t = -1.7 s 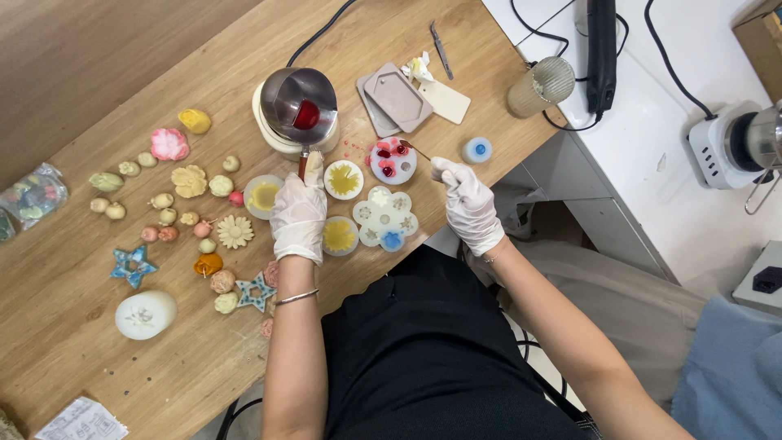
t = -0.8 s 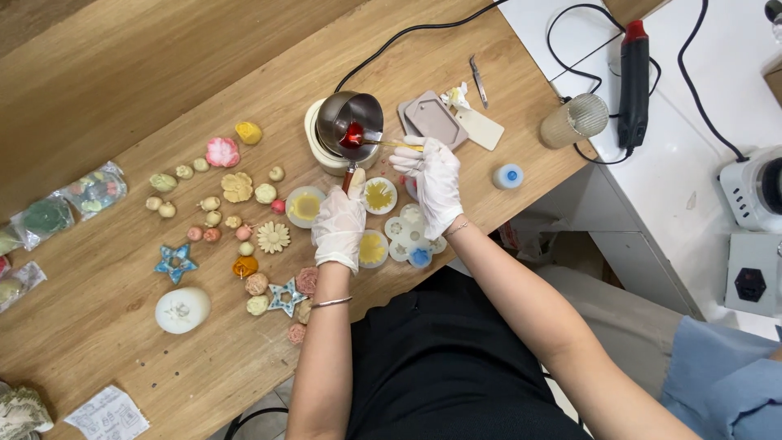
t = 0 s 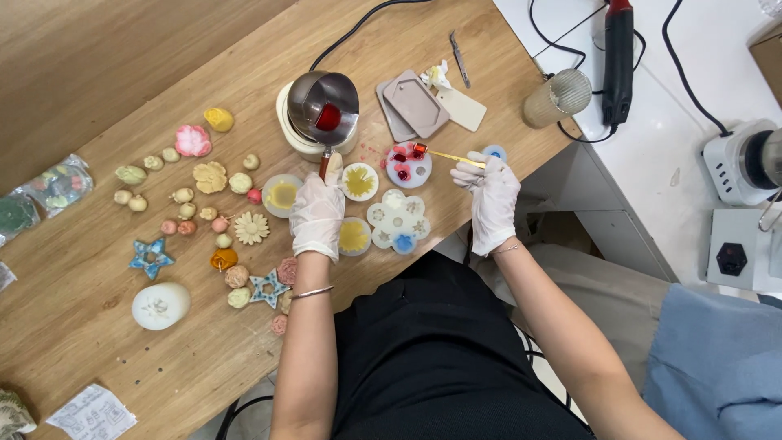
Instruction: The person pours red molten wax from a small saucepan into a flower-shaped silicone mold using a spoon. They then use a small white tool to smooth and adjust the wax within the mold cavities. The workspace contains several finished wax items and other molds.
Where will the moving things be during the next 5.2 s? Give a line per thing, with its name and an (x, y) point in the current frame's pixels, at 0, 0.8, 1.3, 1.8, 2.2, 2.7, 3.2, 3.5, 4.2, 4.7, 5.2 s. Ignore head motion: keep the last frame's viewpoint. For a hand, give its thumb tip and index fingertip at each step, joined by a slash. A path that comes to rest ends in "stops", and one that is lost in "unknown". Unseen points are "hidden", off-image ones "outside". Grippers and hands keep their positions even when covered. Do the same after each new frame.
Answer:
long gold spoon: (450, 156) (438, 159) (396, 124) (362, 126) (393, 124) (451, 151) (446, 158) (448, 154) (356, 131) (328, 124) (328, 124)
left hand: (337, 156)/(327, 185) (338, 158)/(325, 185) (339, 158)/(328, 184) (340, 159)/(328, 186) (340, 157)/(329, 184) (340, 158)/(329, 184) (341, 158)/(327, 183) (343, 164)/(329, 170) (334, 159)/(330, 183) (326, 149)/(337, 182) (331, 153)/(340, 176)
right hand: (496, 157)/(475, 156) (458, 177)/(454, 167) (452, 124)/(426, 123) (409, 116)/(388, 119) (444, 118)/(422, 119) (500, 149)/(479, 150) (472, 165)/(462, 159) (493, 157)/(474, 156) (373, 135)/(367, 125) (434, 168)/(425, 154) (486, 177)/(480, 173)

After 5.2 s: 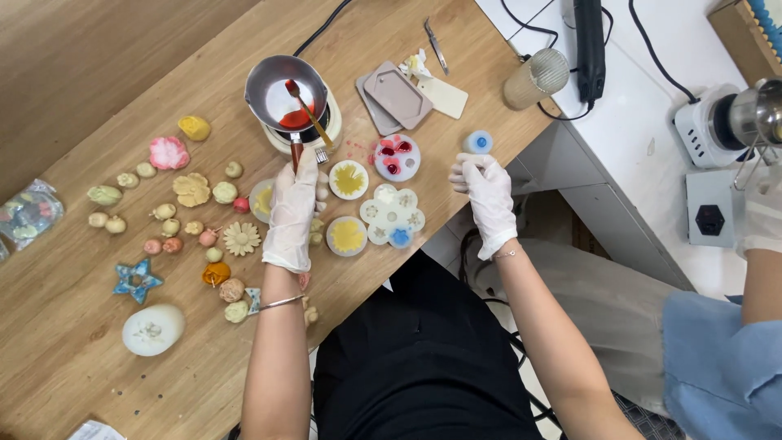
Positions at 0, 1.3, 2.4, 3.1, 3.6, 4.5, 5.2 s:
pinkish-grey silicone mold with hexagonal tag cavity: (398, 95) (398, 95) (398, 95) (398, 95) (398, 95) (345, 2) (351, 96)
crumpled white and yellow scrap: (415, 67) (415, 67) (415, 67) (415, 67) (415, 67) (429, 31) (395, 121)
left hand: (308, 150)/(320, 174) (302, 235)/(267, 243) (372, 308)/(370, 300) (286, 310)/(286, 307) (377, 199)/(365, 192) outside/(349, 18) (355, 111)/(343, 123)
right hand: (467, 162)/(461, 159) (457, 95)/(452, 95) (416, 159)/(400, 140) (424, 226)/(418, 190) (429, 109)/(432, 72) (437, 25)/(428, 2) (497, 118)/(486, 76)

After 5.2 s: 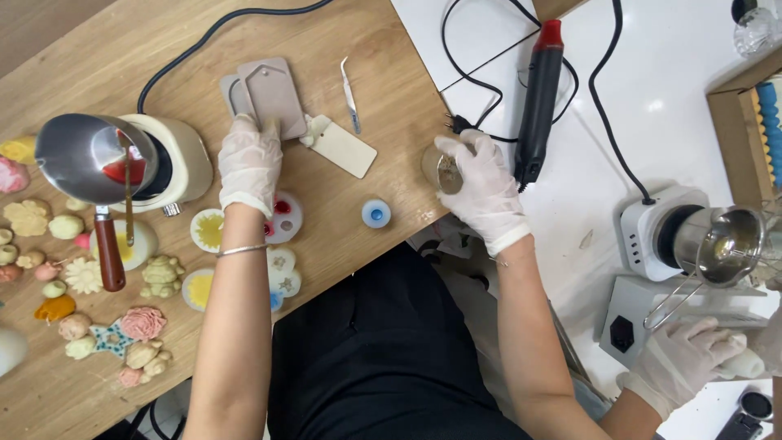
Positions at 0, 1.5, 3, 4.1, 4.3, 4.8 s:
pinkish-grey silicone mold with hexagonal tag cavity: (272, 99) (274, 136) stops
left hand: (276, 122)/(261, 131) (242, 326)/(201, 308) (242, 303)/(171, 268) (267, 321)/(252, 290) (260, 319)/(245, 289) (307, 332)/(295, 306)
right hand: (442, 197)/(443, 140) (431, 235)/(440, 193) (312, 317)/(299, 285) (569, 256)/(568, 253) (587, 248)/(593, 249) (545, 243)/(543, 240)

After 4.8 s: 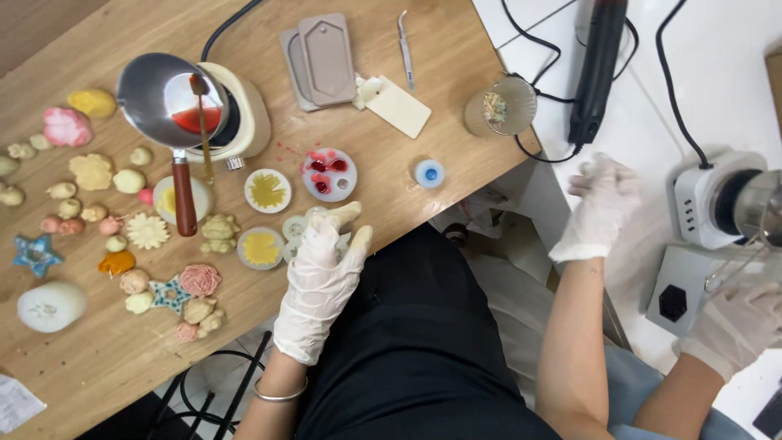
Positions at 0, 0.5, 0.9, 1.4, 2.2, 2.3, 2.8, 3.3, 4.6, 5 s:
small white pointed tool: hidden (464, 127) (491, 95) (497, 102) (499, 97) (500, 96) (501, 93) (502, 103) hidden (501, 97)
left hand: (365, 233)/(353, 207) (460, 128)/(474, 109) (485, 98)/(493, 87) (488, 91)/(499, 88) (491, 92)/(500, 95) (492, 90)/(501, 95) (479, 90)/(492, 95) (493, 93)/(499, 97) (494, 103)/(500, 101) (497, 105)/(506, 103)
right hand: (600, 158)/(596, 158) (477, 148)/(466, 136) (497, 108)/(476, 104) (493, 111)/(486, 101) (501, 110)/(493, 118) (502, 109)/(492, 117) (510, 100)/(490, 101) (500, 114)/(495, 107) (494, 114)/(505, 110) (501, 117)/(513, 110)

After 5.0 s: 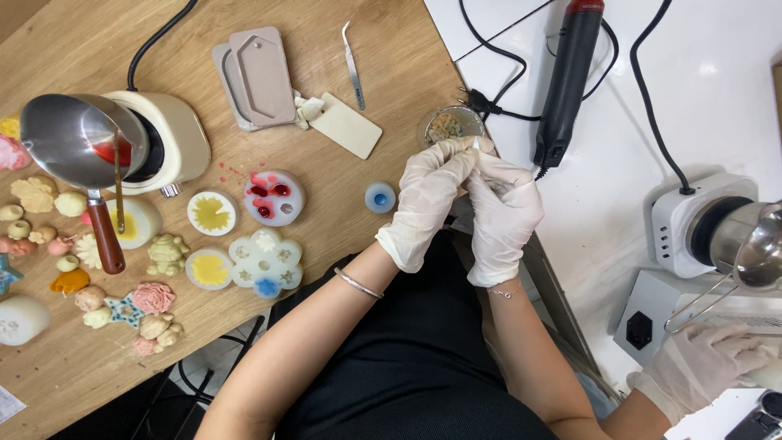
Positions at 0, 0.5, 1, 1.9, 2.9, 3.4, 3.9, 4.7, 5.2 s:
small white pointed tool: (475, 144) (475, 149) (474, 153) (456, 141) (285, 174) (282, 182) (265, 184) (264, 176) (270, 186)
round silicone mold with red wax cavities: (274, 198) (274, 198) (274, 198) (274, 198) (274, 198) (270, 199) (280, 183) (287, 182) (280, 191)
left hand: (471, 151)/(482, 146) (468, 147)/(478, 148) (444, 134)/(459, 138) (442, 147)/(424, 141) (283, 254)/(215, 208) (278, 226)/(222, 178) (291, 206)/(246, 156) (295, 198)/(258, 157) (286, 215)/(236, 164)
right hand: (472, 170)/(486, 164) (472, 176)/(499, 174) (479, 167)/(487, 149) (466, 153)/(471, 148) (291, 176)/(286, 162) (297, 183)/(279, 174) (274, 179)/(263, 183) (284, 173)/(258, 169) (283, 183)/(265, 187)

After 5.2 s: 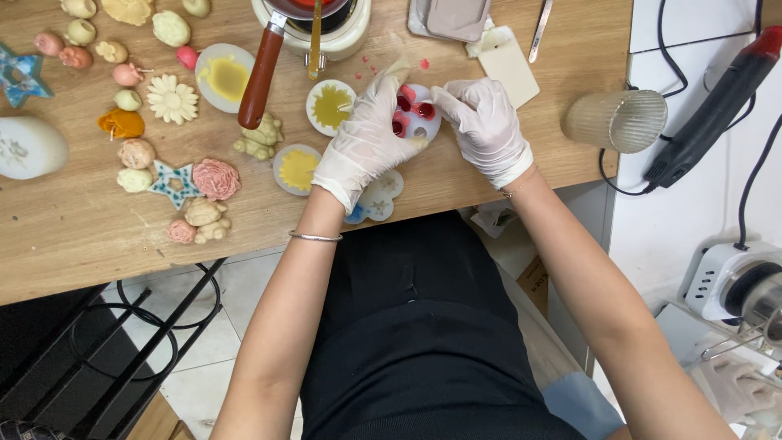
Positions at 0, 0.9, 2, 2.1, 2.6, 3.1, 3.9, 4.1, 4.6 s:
small white pointed tool: (429, 101) (415, 123) (415, 123) (418, 116) (418, 122) (421, 108) (427, 103) (430, 100) (436, 101)
left hand: (425, 139)/(405, 64) (408, 129)/(413, 62) (409, 133)/(411, 65) (410, 130)/(411, 67) (403, 135)/(412, 67) (403, 135)/(408, 67) (397, 142)/(406, 66) (390, 151)/(398, 69) (385, 156)/(395, 81)
right hand: (439, 104)/(430, 98) (420, 141)/(416, 125) (419, 141)/(413, 120) (421, 136)/(414, 113) (419, 140)/(413, 120) (421, 125)/(415, 106) (431, 114)/(428, 102) (430, 113)/(428, 104) (443, 110)/(447, 103)

